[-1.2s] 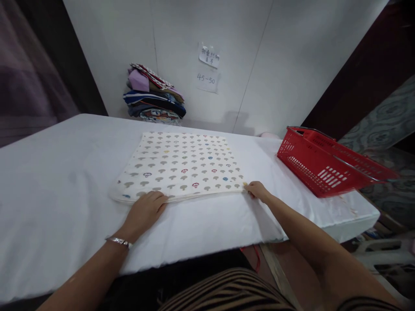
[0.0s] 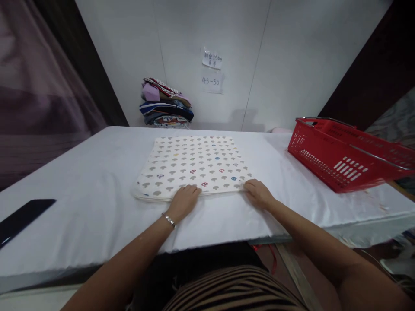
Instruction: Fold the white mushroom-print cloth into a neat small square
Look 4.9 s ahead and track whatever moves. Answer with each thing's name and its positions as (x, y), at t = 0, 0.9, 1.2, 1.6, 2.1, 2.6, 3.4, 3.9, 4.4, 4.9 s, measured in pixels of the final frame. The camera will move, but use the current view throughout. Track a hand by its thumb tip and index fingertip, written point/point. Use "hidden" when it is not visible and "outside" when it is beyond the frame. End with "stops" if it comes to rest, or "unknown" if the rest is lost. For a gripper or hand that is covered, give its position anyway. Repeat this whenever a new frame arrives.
left hand: (195, 195)/(200, 194) (215, 189)/(218, 186) (215, 190)/(218, 187) (220, 194)/(222, 192) (222, 194)/(224, 193) (219, 194)/(221, 195) (218, 196)/(220, 199) (218, 196)/(221, 198) (218, 196)/(220, 199) (218, 200)/(220, 201)
right hand: (247, 192)/(243, 189) (232, 190)/(229, 189) (230, 189)/(228, 189) (233, 193)/(230, 194) (233, 194)/(230, 195) (233, 194)/(230, 195) (243, 195)/(237, 193) (255, 188)/(258, 192) stops

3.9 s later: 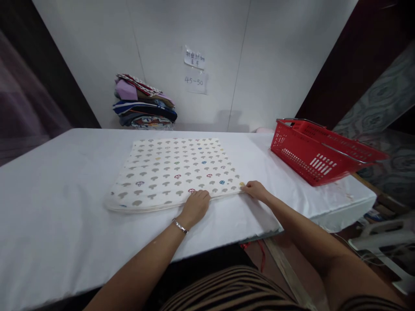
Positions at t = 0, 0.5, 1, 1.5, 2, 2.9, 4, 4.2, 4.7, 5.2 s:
white mushroom-print cloth: (178, 168) (177, 168) (179, 168) (177, 169) (177, 169) (178, 167) (177, 168) (184, 168) (189, 169) (189, 170)
left hand: (205, 200)/(208, 202) (205, 201)/(208, 203) (205, 204)/(208, 205) (205, 204)/(210, 203) (217, 201)/(217, 199) (214, 198)/(214, 203) (215, 199)/(218, 199) (217, 200)/(217, 199) (209, 204)/(210, 203) (170, 211)/(172, 210)
right hand: (242, 188)/(246, 193) (242, 188)/(247, 192) (244, 189)/(247, 191) (243, 196)/(239, 194) (242, 192)/(238, 193) (242, 193)/(237, 193) (240, 197)/(232, 193) (235, 197)/(227, 194) (236, 198)/(228, 196) (238, 198)/(230, 196)

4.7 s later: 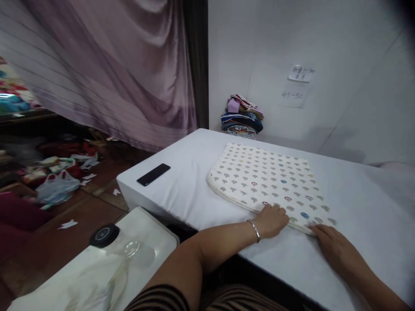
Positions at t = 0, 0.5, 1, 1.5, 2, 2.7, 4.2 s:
left hand: (280, 221)/(282, 222) (243, 204)/(244, 205) (240, 206)/(243, 204) (241, 204)/(243, 201) (203, 187)/(201, 181) (211, 182)/(213, 186) (207, 187)/(204, 182)
right hand: (320, 238)/(306, 228) (321, 240)/(308, 229) (268, 216)/(259, 208) (250, 207)/(243, 205) (246, 207)/(239, 201) stops

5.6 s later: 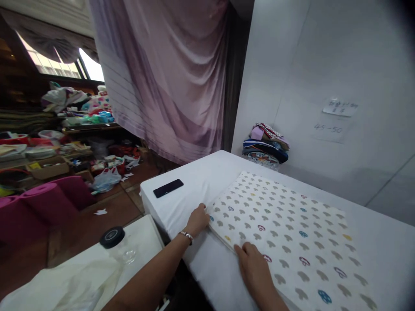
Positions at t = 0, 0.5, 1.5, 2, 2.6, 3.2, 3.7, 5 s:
white mushroom-print cloth: (285, 222) (283, 220) (270, 214) (270, 214) (262, 213) (262, 214) (258, 212) (259, 211)
left hand: (206, 217)/(205, 209) (210, 208)/(210, 202) (216, 204)/(217, 204) (223, 195)/(223, 197) (225, 197)/(225, 198) (226, 198)/(227, 200) (223, 196)/(225, 197) (222, 198)/(223, 202)
right hand: (243, 256)/(235, 248) (243, 259)/(235, 251) (231, 198)/(233, 193) (231, 199)/(234, 193) (233, 186)/(234, 191) (236, 190)/(236, 191) (238, 183)/(242, 179) (243, 173)/(246, 171)

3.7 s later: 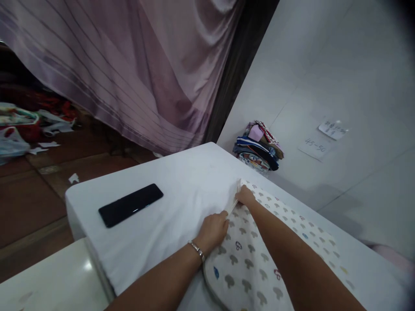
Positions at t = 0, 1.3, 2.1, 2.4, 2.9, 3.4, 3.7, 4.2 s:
left hand: (227, 221)/(226, 220) (224, 223)/(223, 226) (223, 221)/(219, 221) (223, 221)/(218, 225) (222, 221)/(220, 223) (222, 224)/(221, 220) stops
right hand: (239, 196)/(241, 190) (243, 182)/(244, 179) (306, 265)/(305, 253) (309, 271)/(308, 257) (285, 242)/(283, 231) (253, 203)/(253, 196) (252, 197)/(252, 190) (245, 191)/(247, 186)

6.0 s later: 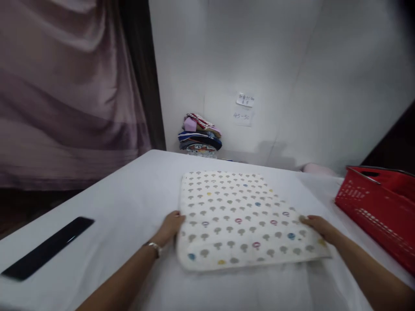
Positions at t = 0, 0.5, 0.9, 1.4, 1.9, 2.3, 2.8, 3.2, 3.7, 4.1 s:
white mushroom-print cloth: (235, 213) (267, 217) (266, 216) (265, 217) (267, 222) (268, 222) (270, 224) (273, 223) (269, 217) (266, 213)
left hand: (187, 218)/(186, 217) (224, 237)/(218, 228) (217, 226)/(215, 219) (217, 231)/(218, 231) (216, 233)/(218, 232) (218, 235)/(219, 231) (218, 234)/(218, 231) (223, 229)/(222, 231) (217, 210)/(214, 212) (211, 196)/(207, 194)

